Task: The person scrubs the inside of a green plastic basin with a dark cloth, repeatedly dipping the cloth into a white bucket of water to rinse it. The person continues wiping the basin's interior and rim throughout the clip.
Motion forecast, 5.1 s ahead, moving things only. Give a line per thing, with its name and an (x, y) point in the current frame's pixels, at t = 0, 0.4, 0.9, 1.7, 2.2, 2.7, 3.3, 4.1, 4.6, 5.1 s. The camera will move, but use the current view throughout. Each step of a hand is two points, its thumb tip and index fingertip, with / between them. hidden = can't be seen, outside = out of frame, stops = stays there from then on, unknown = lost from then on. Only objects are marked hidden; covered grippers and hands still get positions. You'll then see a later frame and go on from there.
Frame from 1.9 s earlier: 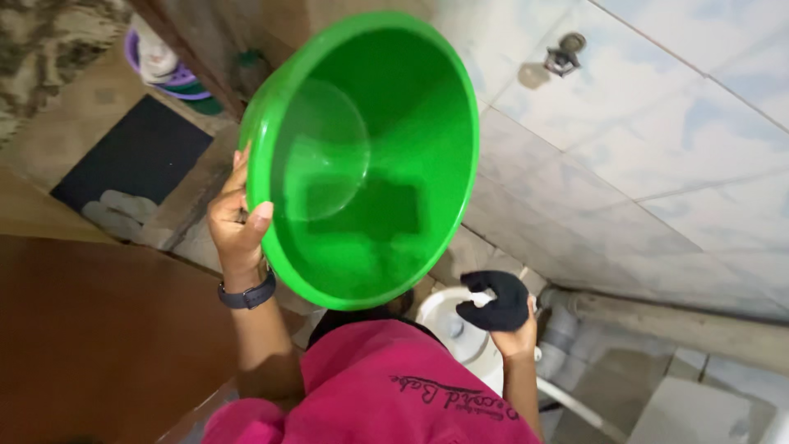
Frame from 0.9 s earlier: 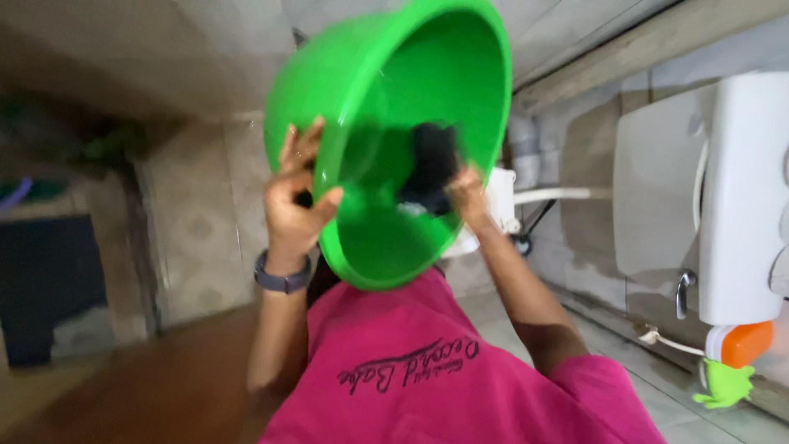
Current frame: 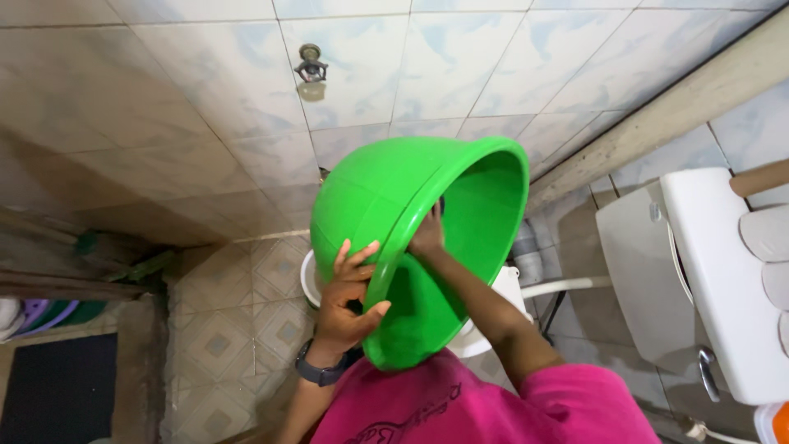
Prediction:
green plastic basin: (417, 241) (408, 235) (345, 230) (356, 229) (362, 226) (410, 214) (422, 210) (378, 229) (413, 223) (408, 221)
dark cloth: (439, 207) (430, 221) (414, 246) (469, 137) (421, 244) (512, 185) (446, 182) (410, 252) (338, 260) (380, 179)
left hand: (389, 307)/(380, 306) (386, 291)/(377, 290) (389, 296)/(392, 260) (413, 307)/(401, 289) (350, 312)/(344, 287) (326, 265)/(284, 236) (405, 259)/(411, 232) (329, 276)/(306, 233) (340, 297)/(324, 244) (350, 309)/(330, 256)
right hand: (392, 229)/(397, 199) (366, 283)/(354, 268) (415, 281)/(400, 260) (458, 142)/(458, 130) (440, 245)/(439, 238) (505, 202)/(518, 206) (403, 229)/(380, 229) (433, 264)/(444, 238) (330, 275)/(333, 271) (382, 185)/(388, 176)

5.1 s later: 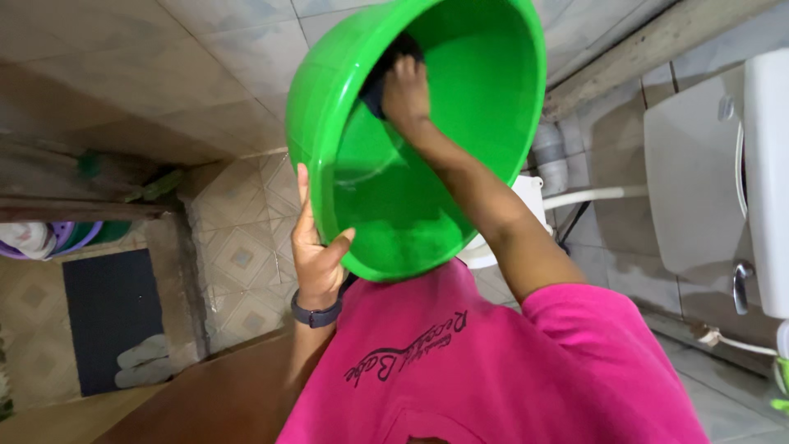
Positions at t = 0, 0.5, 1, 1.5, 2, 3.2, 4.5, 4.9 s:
green plastic basin: (417, 130) (413, 126) (404, 140) (425, 204) (427, 165) (426, 142) (383, 167) (425, 145)
dark cloth: (386, 74) (362, 198) (400, 186) (444, 152) (427, 113) (429, 173) (470, 171) (462, 198)
left hand: (352, 235)/(325, 175) (350, 214)/(327, 158) (356, 137)/(333, 110) (402, 179)/(376, 166) (374, 136)/(364, 157) (382, 167)/(368, 179) (386, 259)/(370, 216) (428, 96)/(424, 84)
right hand: (388, 83)/(395, 70) (361, 222)/(359, 211) (402, 216)/(407, 168) (462, 162)/(459, 138) (461, 167)/(471, 129) (395, 186)/(412, 146) (458, 163)/(466, 138) (417, 213)/(444, 198)

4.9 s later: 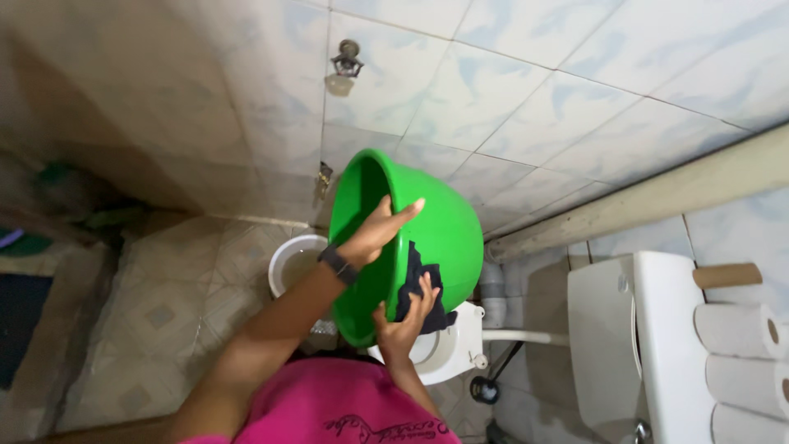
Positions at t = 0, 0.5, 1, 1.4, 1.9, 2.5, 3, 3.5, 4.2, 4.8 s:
green plastic basin: (402, 241) (376, 227) (366, 217) (379, 220) (372, 211) (345, 235) (375, 221) (388, 193) (347, 192) (346, 205)
dark cloth: (423, 294) (411, 263) (446, 266) (415, 257) (403, 237) (408, 263) (393, 263) (404, 255) (379, 233) (423, 228)
left hand: (414, 204)/(411, 195) (404, 220)/(375, 188) (403, 259)/(385, 210) (393, 255)/(380, 210) (384, 258)/(373, 207) (378, 293)/(388, 237) (366, 177)/(369, 172) (363, 181)/(374, 167) (363, 235)/(359, 201) (364, 252)/(360, 213)
right hand: (380, 297)/(407, 289) (399, 288)/(406, 263) (472, 232)/(481, 223) (399, 269)/(427, 245) (392, 230)/(401, 210) (395, 203)/(411, 179) (362, 281)/(381, 260) (392, 269)/(417, 247) (364, 255)/(368, 222) (449, 217)/(438, 200)

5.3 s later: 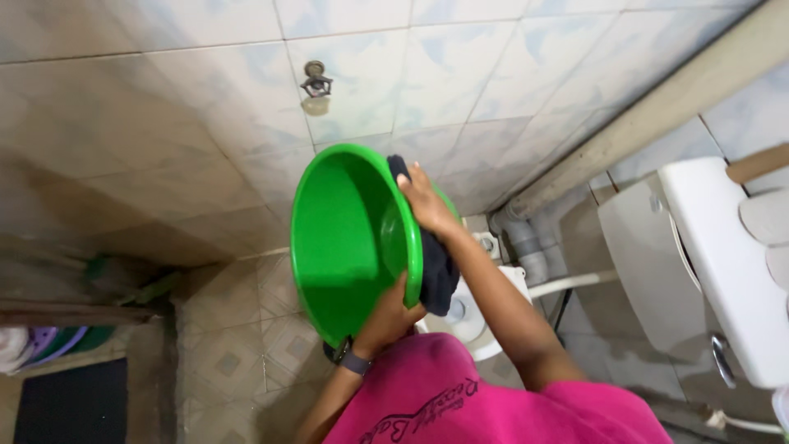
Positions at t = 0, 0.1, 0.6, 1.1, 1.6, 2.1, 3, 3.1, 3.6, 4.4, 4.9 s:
green plastic basin: (367, 241) (369, 240) (378, 244) (380, 253) (358, 243) (368, 219) (323, 221) (315, 227) (304, 231) (320, 253) (317, 252)
dark cloth: (432, 253) (438, 250) (434, 258) (455, 244) (425, 258) (406, 269) (366, 258) (364, 269) (355, 267) (370, 241) (373, 231)
left hand: (420, 305)/(416, 268) (421, 309)/(416, 268) (414, 284)/(409, 245) (431, 312)/(421, 266) (408, 251)/(393, 213) (349, 212)/(350, 189) (318, 220)/(315, 197) (305, 222)/(303, 198) (281, 253)/(299, 215) (320, 260)/(330, 237) (319, 259)/(321, 232)
right hand: (402, 179)/(404, 167) (410, 172)/(408, 168) (410, 261)/(409, 229) (419, 173)/(414, 175) (413, 218)/(410, 201) (399, 282)/(400, 243) (367, 272)/(372, 262) (368, 281)/(370, 271) (360, 274)/(357, 264) (365, 189)/(347, 190) (386, 182)/(360, 172)

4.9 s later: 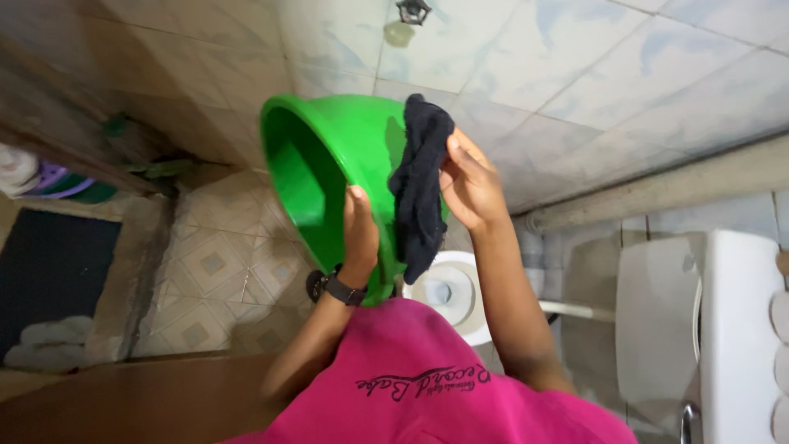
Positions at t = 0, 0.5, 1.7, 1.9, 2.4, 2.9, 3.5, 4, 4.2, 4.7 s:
green plastic basin: (351, 185) (367, 188) (377, 193) (379, 202) (389, 212) (431, 139) (444, 187) (432, 180) (458, 192) (469, 199)
dark cloth: (420, 183) (379, 164) (421, 177) (420, 160) (470, 201) (527, 219) (532, 286) (552, 227) (448, 169) (419, 184)
left hand: (353, 191)/(360, 167) (379, 196)/(372, 171) (429, 244)/(415, 202) (426, 257)/(415, 209) (447, 275)/(438, 233) (305, 210)/(279, 199) (354, 201)/(349, 187) (342, 198)/(366, 164) (375, 206)/(374, 171) (385, 227)/(383, 187)
right hand: (456, 137)/(429, 118) (381, 196)/(375, 157) (408, 210)/(406, 191) (401, 170)/(404, 140) (437, 150)/(436, 141) (525, 200)/(532, 181) (538, 269)/(535, 258) (564, 241)/(550, 240) (417, 237)/(416, 201) (392, 231)/(385, 219)

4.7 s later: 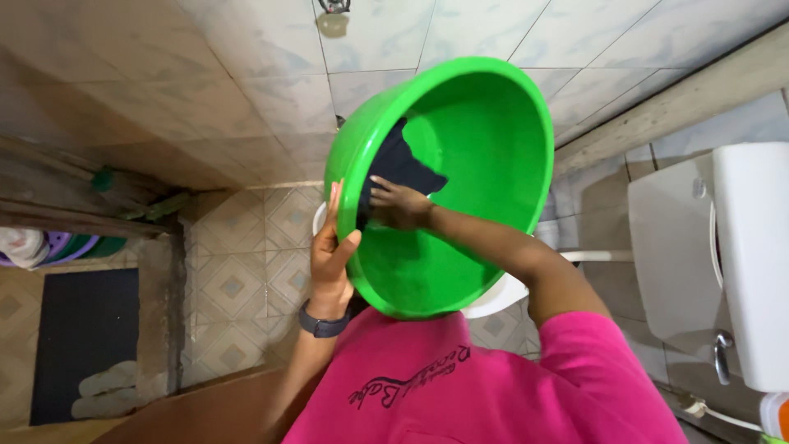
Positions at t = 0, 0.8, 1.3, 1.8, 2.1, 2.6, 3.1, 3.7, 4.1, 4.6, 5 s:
green plastic basin: (438, 185) (424, 183) (406, 176) (428, 187) (434, 187) (397, 198) (403, 175) (432, 191) (434, 200) (408, 200) (374, 194)
dark cloth: (399, 170) (399, 226) (372, 255) (356, 211) (373, 225) (479, 106) (459, 192) (527, 141) (460, 183) (448, 147) (439, 186)
left hand: (358, 234)/(349, 193) (315, 245)/(365, 204) (286, 227)/(337, 184) (318, 224)/(350, 185) (330, 226)/(369, 192) (344, 259)/(376, 214) (346, 281)/(370, 233) (372, 232)/(330, 181) (409, 231)/(412, 217) (368, 243)/(369, 224) (325, 238)/(321, 231)
right hand: (383, 224)/(374, 213) (393, 232)/(392, 225) (394, 290)/(374, 251) (373, 198)/(343, 193) (375, 207)/(347, 219) (503, 115)/(515, 80) (468, 213)/(476, 204) (545, 154)/(548, 137) (481, 171)/(463, 143) (495, 118)/(481, 82) (465, 201)/(485, 170)

